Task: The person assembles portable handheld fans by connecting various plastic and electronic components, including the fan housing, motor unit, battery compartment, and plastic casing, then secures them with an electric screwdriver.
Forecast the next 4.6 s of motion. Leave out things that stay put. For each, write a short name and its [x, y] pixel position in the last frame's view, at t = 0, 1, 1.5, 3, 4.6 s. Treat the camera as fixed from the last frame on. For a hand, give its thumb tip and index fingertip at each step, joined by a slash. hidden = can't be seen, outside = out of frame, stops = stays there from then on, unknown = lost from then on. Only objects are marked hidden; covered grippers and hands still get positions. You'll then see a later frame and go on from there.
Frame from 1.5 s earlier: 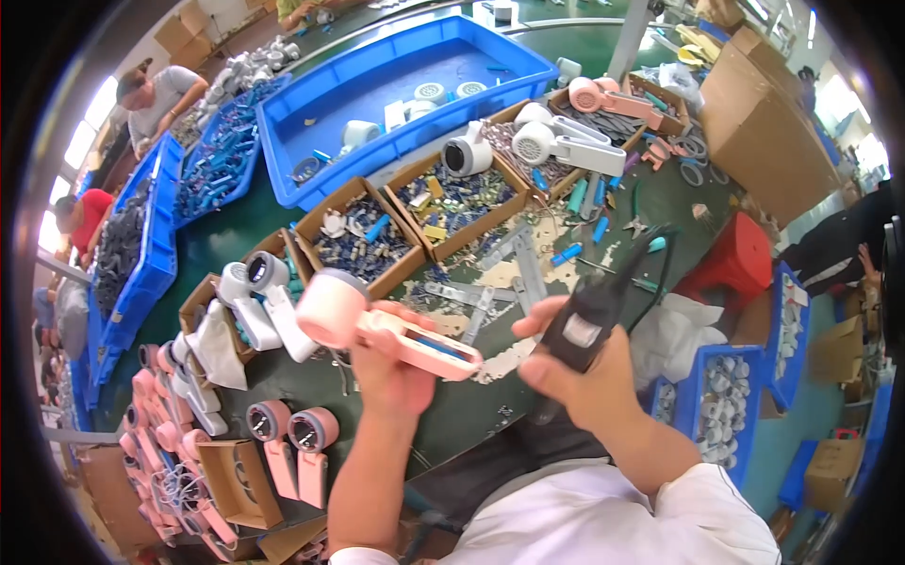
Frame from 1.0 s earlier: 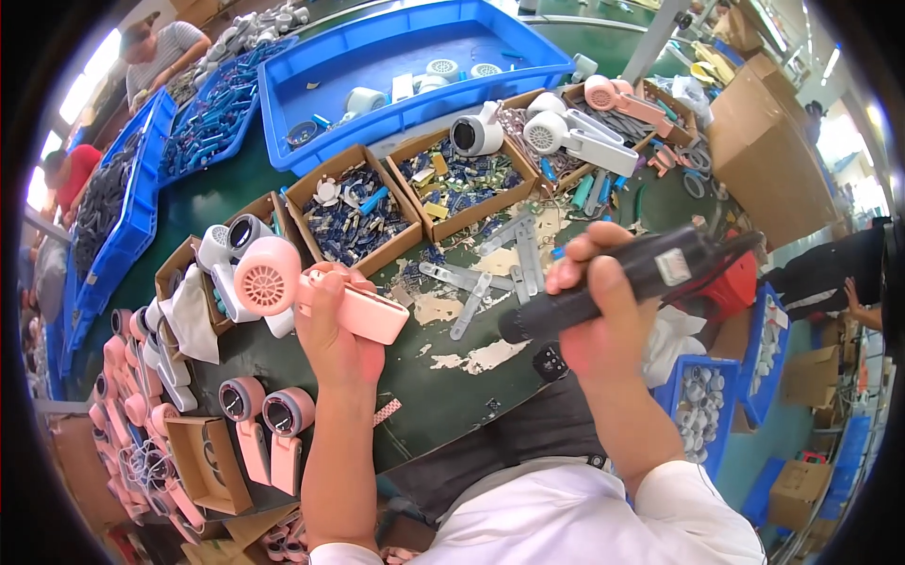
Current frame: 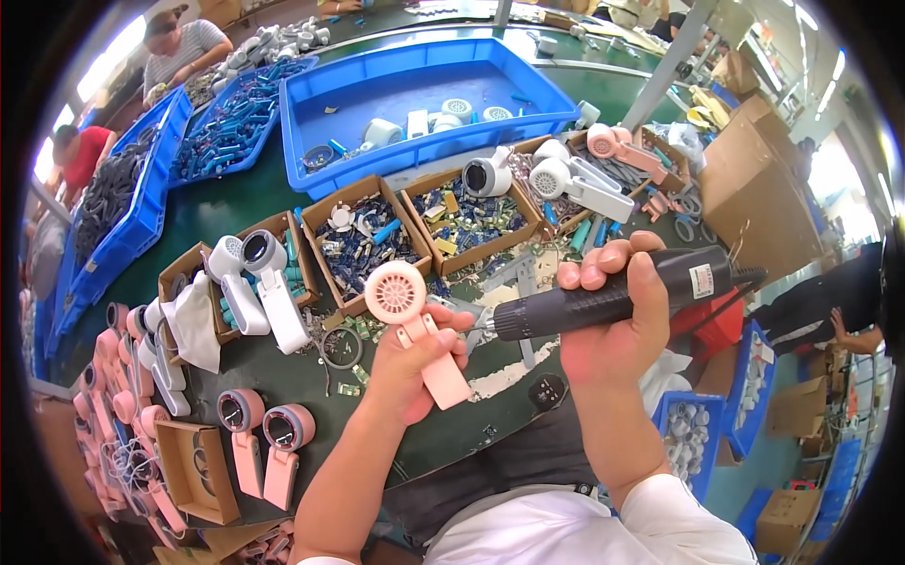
pink handheld fan: [416, 329] [420, 323] [415, 328] [418, 326] [382, 322]
black electric screwdriver: [615, 294] [624, 296] [614, 373] [566, 435] [677, 263]
left hand: [446, 330]/[441, 311] [471, 355]/[461, 323] [450, 340]/[450, 309] [458, 344]/[454, 315] [386, 329]/[384, 274]
right hand: [642, 261]/[638, 234] [605, 282]/[623, 239] [565, 393]/[623, 323] [495, 457]/[540, 421] [601, 353]/[620, 328]

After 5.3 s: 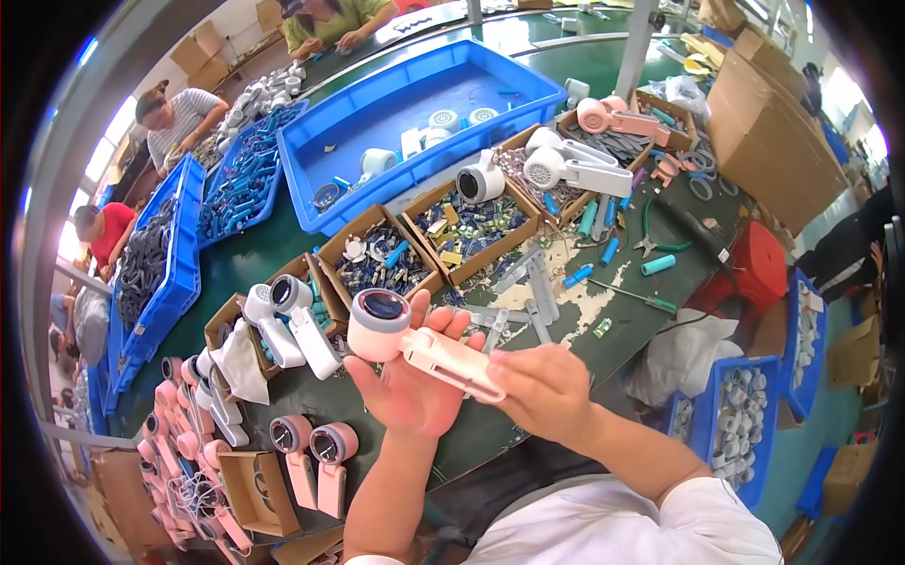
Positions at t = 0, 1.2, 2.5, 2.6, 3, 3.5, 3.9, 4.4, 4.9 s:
pink handheld fan: [417, 346] [408, 326] [420, 345] [420, 344] [419, 341] [410, 346] [410, 362] [411, 365] [398, 350]
gray plastic side strip: [542, 287] [534, 282] [475, 345] [474, 346] [468, 350] [452, 355] [451, 370] [451, 372] [435, 364]
left hand: [346, 361]/[420, 293] [376, 352]/[408, 301] [446, 364]/[418, 291] [447, 365]/[418, 290] [448, 359]/[414, 287] [429, 372]/[417, 309] [433, 394]/[422, 304] [435, 393]/[424, 307] [394, 364]/[378, 284]
right hand: [487, 393]/[492, 370] [541, 320]/[540, 305] [479, 354]/[470, 329] [476, 356]/[468, 330] [475, 362]/[467, 336] [473, 375]/[456, 348] [471, 389]/[455, 365] [475, 385]/[456, 362] [469, 381]/[456, 350]

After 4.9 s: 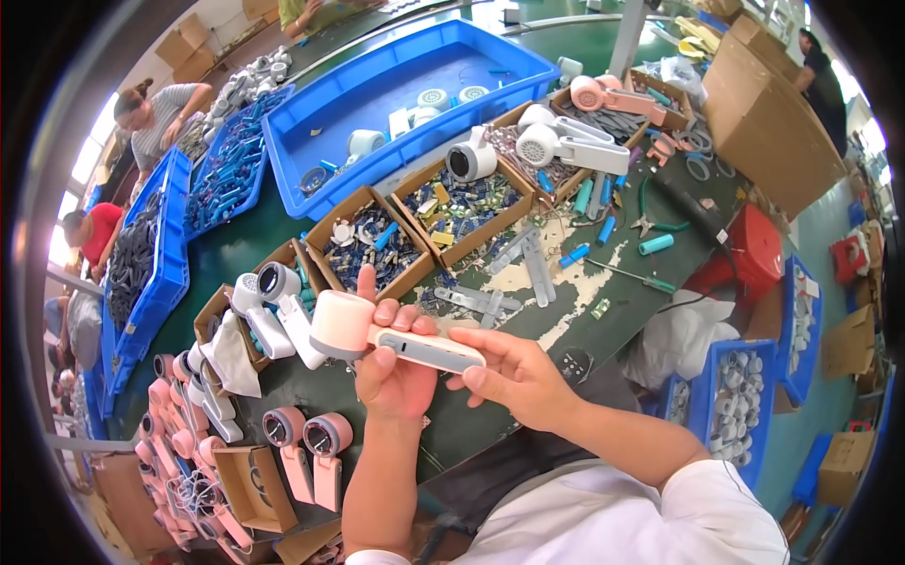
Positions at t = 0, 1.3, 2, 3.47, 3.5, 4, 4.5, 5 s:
pink handheld fan: [389, 339] [399, 328] [390, 310] [405, 320] [404, 320] [393, 347] [391, 359] [400, 367]
gray plastic side strip: [537, 268] [537, 268] [529, 257] [459, 321] [459, 321] [435, 351] [436, 371] [443, 385]
left hand: [385, 354]/[367, 270] [431, 348]/[403, 286] [413, 330]/[396, 288] [452, 341]/[431, 303] [452, 341]/[431, 304] [440, 366]/[417, 324] [436, 383]/[431, 295] [454, 396]/[450, 343]
right hand: [465, 370]/[450, 336] [468, 368]/[462, 319] [529, 281]/[541, 262] [464, 328]/[455, 305] [464, 330]/[456, 306] [469, 364]/[443, 346] [449, 374]/[443, 356] [458, 384]/[452, 372]

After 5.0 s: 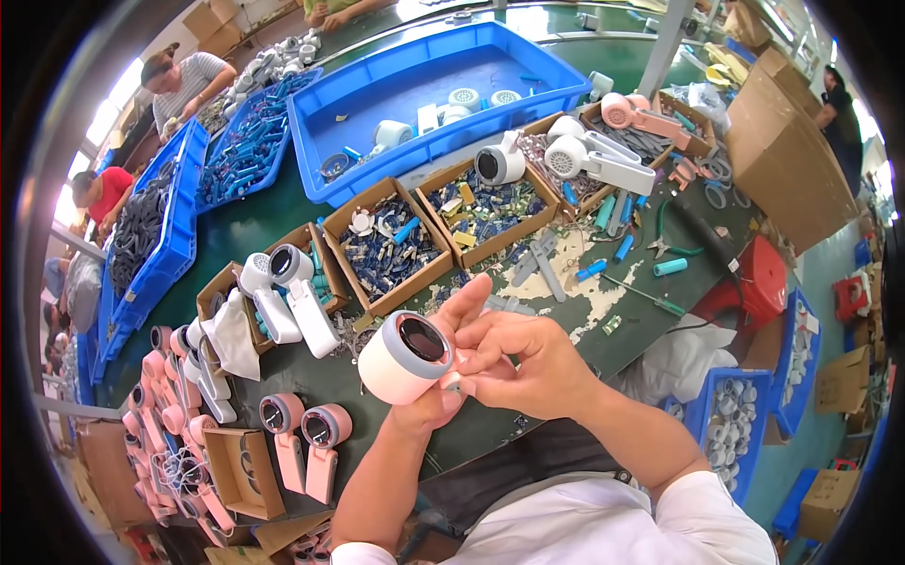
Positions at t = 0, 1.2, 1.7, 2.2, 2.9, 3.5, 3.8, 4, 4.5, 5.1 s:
pink handheld fan: [414, 363] [399, 326] [399, 338] [397, 334] [425, 330] [389, 529] [393, 558] [403, 556] [343, 540] [353, 538]
gray plastic side strip: [458, 386] [437, 344] [428, 364] [431, 365] [459, 374] [424, 562] outside hidden hidden hidden
left hand: [469, 397]/[468, 344] [434, 346]/[403, 291] [447, 376]/[409, 280] [426, 361]/[388, 255] [470, 383]/[458, 275] [439, 557]/[419, 482] [417, 550]/[411, 535] [422, 544]/[418, 541] [368, 541]/[351, 546] [372, 554]/[369, 558]
right hand: [469, 386]/[466, 373] [477, 361]/[467, 329] [465, 376]/[465, 332] [468, 382]/[472, 321] [509, 393]/[523, 341] [512, 470]/[503, 408] [497, 450]/[484, 427] [476, 477]/[466, 458] [494, 474]/[481, 468] [508, 486]/[500, 482]

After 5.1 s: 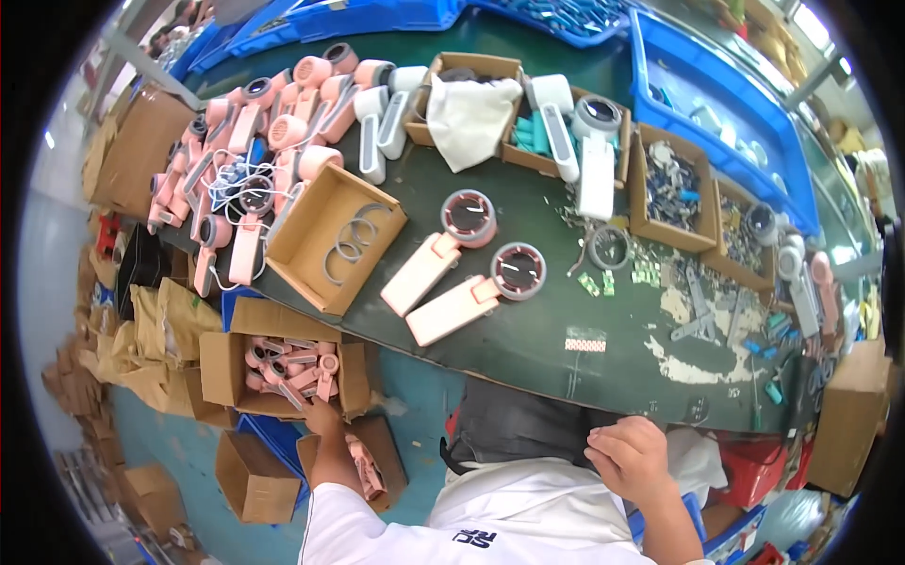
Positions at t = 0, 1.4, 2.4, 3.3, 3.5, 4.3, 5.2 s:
pink handheld fan: [441, 250] [312, 88] hidden hidden hidden hidden hidden
pink handheld fan: [478, 294] [364, 82] hidden hidden hidden hidden hidden
pink handheld fan: [827, 295] [827, 295] [827, 295] [827, 295] [829, 296] [780, 307] [679, 335]
left hand: [325, 398]/[317, 399] [367, 129]/[338, 109] [488, 232]/[499, 207] [679, 315]/[656, 315] [679, 328]/[658, 326] [691, 338]/[695, 290] [709, 317]/[714, 269]
right hand: [590, 450]/[596, 443] [609, 459]/[616, 453] [678, 420]/[694, 410] [790, 363]/[801, 354] [825, 325]/[838, 314] [786, 338]/[784, 332] [683, 357]/[689, 333]

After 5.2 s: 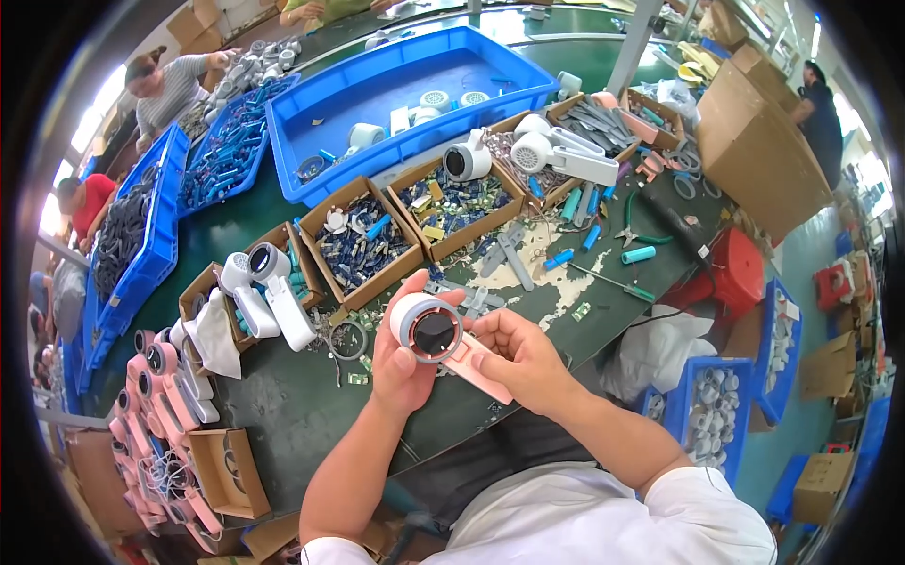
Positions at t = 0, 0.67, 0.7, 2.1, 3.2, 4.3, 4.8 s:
pink handheld fan: [452, 346] [454, 339] [455, 339] [474, 352] [501, 385] [500, 376] [499, 376]
green-handled screwdriver: [622, 285] [622, 285] [622, 285] [622, 285] [598, 276] [547, 316] [553, 312]
left hand: [404, 353]/[423, 274] [392, 335]/[416, 273] [386, 333]/[407, 272] [480, 353]/[446, 299] [502, 384]/[490, 331] [505, 376]/[487, 321] [503, 375]/[488, 320]
right hand: [473, 359]/[465, 333] [477, 356]/[475, 329] [479, 354]/[477, 328] [498, 368]/[496, 345] [603, 284]/[608, 276] [518, 330]/[525, 315] [525, 325]/[525, 317]

